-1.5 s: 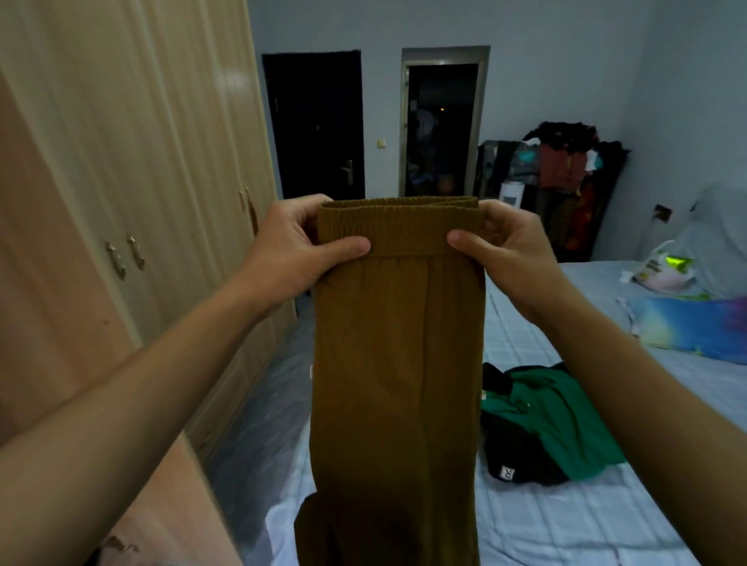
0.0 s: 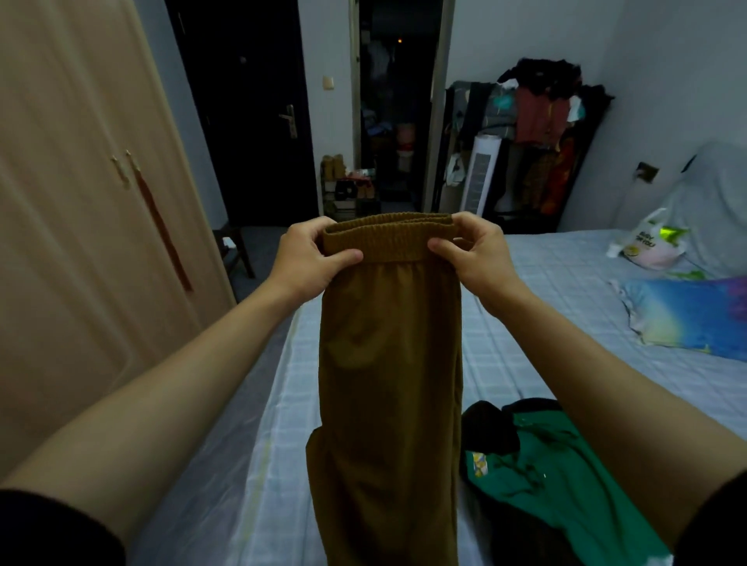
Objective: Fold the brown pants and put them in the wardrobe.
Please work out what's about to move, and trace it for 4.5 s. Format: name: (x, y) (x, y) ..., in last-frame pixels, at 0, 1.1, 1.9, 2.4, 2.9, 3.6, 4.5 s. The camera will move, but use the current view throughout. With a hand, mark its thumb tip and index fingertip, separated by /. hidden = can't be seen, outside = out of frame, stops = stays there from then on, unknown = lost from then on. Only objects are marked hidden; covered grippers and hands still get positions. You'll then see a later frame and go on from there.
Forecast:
brown pants: (389, 397) (382, 398) (384, 499) (379, 512) (384, 523) (384, 532) (384, 532)
left hand: (361, 252)/(350, 242) (366, 290)/(363, 284) (358, 410)/(359, 397) outside/(360, 557) outside outside/(373, 526) (366, 466)/(360, 444)
right hand: (432, 240)/(430, 227) (403, 286)/(403, 280) (420, 412)/(417, 399) outside outside (388, 561)/(396, 522) (398, 461)/(409, 441)

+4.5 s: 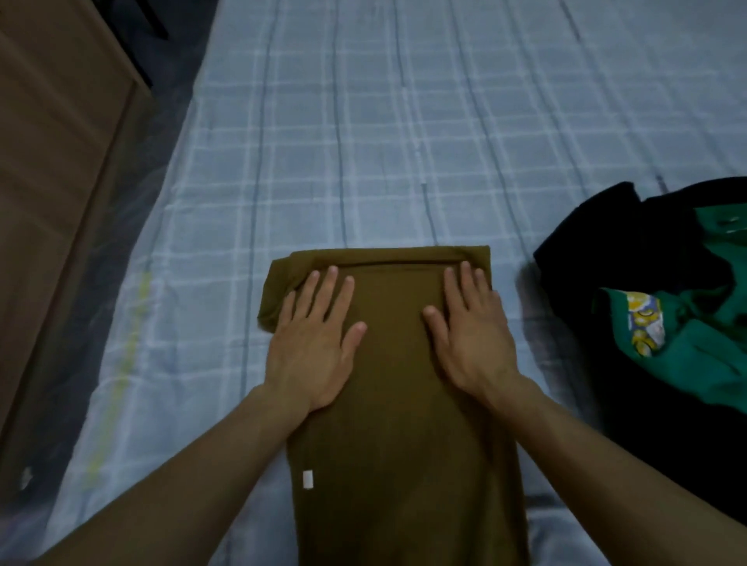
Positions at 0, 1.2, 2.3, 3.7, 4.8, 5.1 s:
brown pants: (394, 403) (401, 382) (404, 506) (402, 533) outside outside
left hand: (361, 320)/(347, 276) (332, 241)/(337, 231) outside (350, 437)/(359, 378) outside outside
right hand: (429, 308)/(449, 268) (456, 232)/(449, 232) outside (428, 443)/(431, 381) outside outside

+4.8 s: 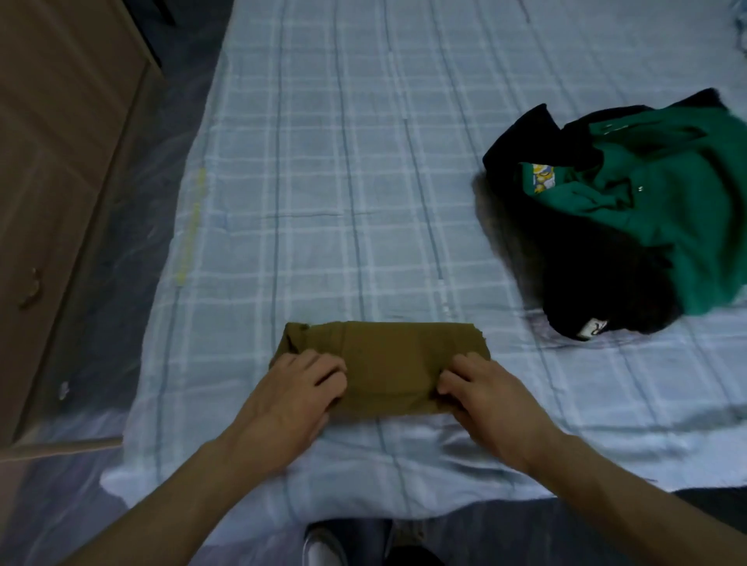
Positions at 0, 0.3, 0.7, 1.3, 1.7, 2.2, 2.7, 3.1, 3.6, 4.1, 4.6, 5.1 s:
brown pants: (388, 368) (384, 366) (384, 370) (394, 375) (346, 320) hidden hidden hidden hidden hidden hidden hidden
left hand: (318, 429)/(332, 404) (361, 365)/(349, 363) (370, 369)/(365, 324) (364, 354)/(367, 333) (281, 326)/(302, 298) unknown
right hand: (447, 408)/(447, 401) (422, 373)/(432, 368) (406, 363)/(410, 326) (421, 357)/(429, 344) (390, 300)/(401, 293) unknown

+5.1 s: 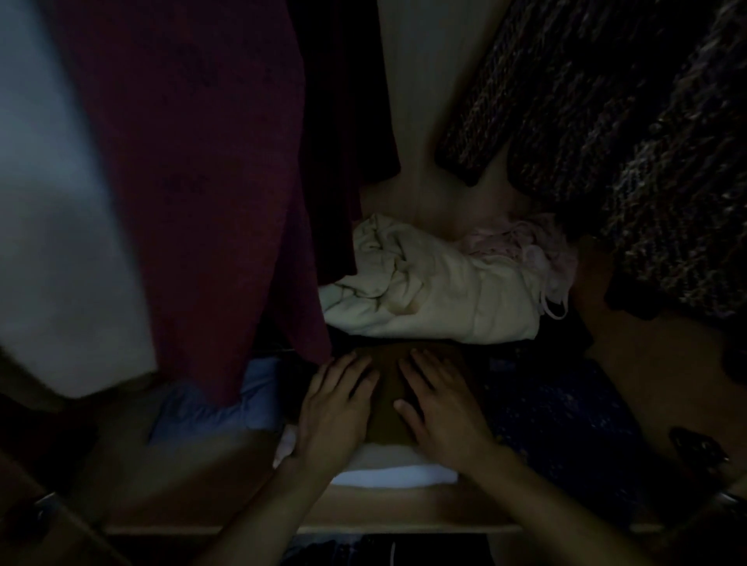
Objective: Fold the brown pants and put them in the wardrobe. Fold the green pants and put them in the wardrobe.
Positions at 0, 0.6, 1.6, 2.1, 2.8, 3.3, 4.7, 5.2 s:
left hand: (364, 395)/(372, 377) (379, 397)/(367, 368) (400, 529)/(388, 458) outside unknown
right hand: (395, 399)/(402, 359) (399, 415)/(405, 377) outside/(474, 498) outside unknown

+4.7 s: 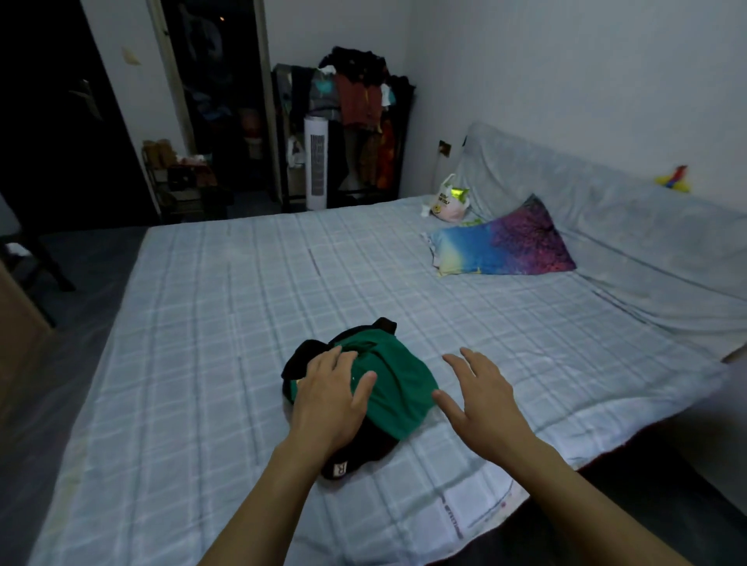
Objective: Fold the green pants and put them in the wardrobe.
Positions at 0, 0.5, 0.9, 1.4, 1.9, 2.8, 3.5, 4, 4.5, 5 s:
green pants: (388, 379) (388, 379) (388, 379) (388, 379) (363, 397) (366, 341) (372, 301) (426, 317) (369, 362) (251, 407)
left hand: (370, 370)/(352, 350) (353, 338)/(339, 323) (365, 323)/(350, 314) (336, 330)/(324, 325) (330, 334)/(321, 333) (338, 289)/(346, 284) (372, 225)/(369, 229) (402, 238)/(408, 248) (303, 268)/(304, 273) (120, 328)/(126, 307)
right hand: (434, 388)/(447, 353) (413, 347)/(421, 323) (403, 321)/(404, 304) (367, 328)/(365, 314) (350, 347)/(345, 338) (362, 281)/(357, 280) (383, 229)/(390, 223) (401, 250)/(402, 233) (383, 287)/(368, 278) (334, 349)/(323, 337)

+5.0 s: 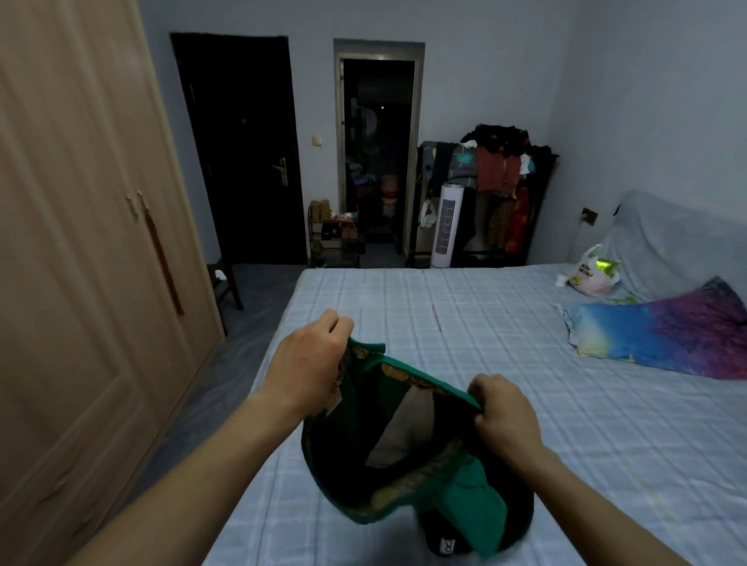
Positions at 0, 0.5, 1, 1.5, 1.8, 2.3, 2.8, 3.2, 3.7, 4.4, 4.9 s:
green pants: (403, 449) (390, 420) (409, 395) (404, 389) (391, 396) (379, 404) (375, 402) (368, 396) (346, 388) (342, 383) (351, 324)
left hand: (330, 358)/(340, 343) (269, 408)/(284, 379) (289, 341)/(292, 335) (275, 301)/(288, 311) (269, 315)/(288, 317) (271, 343)/(269, 337) (256, 347)/(230, 341) (235, 326)/(244, 310) (215, 305)/(220, 295) (214, 327)/(216, 324) (296, 267)/(293, 267)
right hand: (482, 415)/(472, 400) (476, 330)/(464, 316) (516, 295)/(504, 283) (517, 317)/(521, 303) (507, 327)/(496, 332) (485, 354)/(477, 340) (490, 320)/(497, 316) (488, 314)/(486, 291) (475, 289)/(477, 288) (445, 304)/(437, 306) (374, 260)/(374, 265)

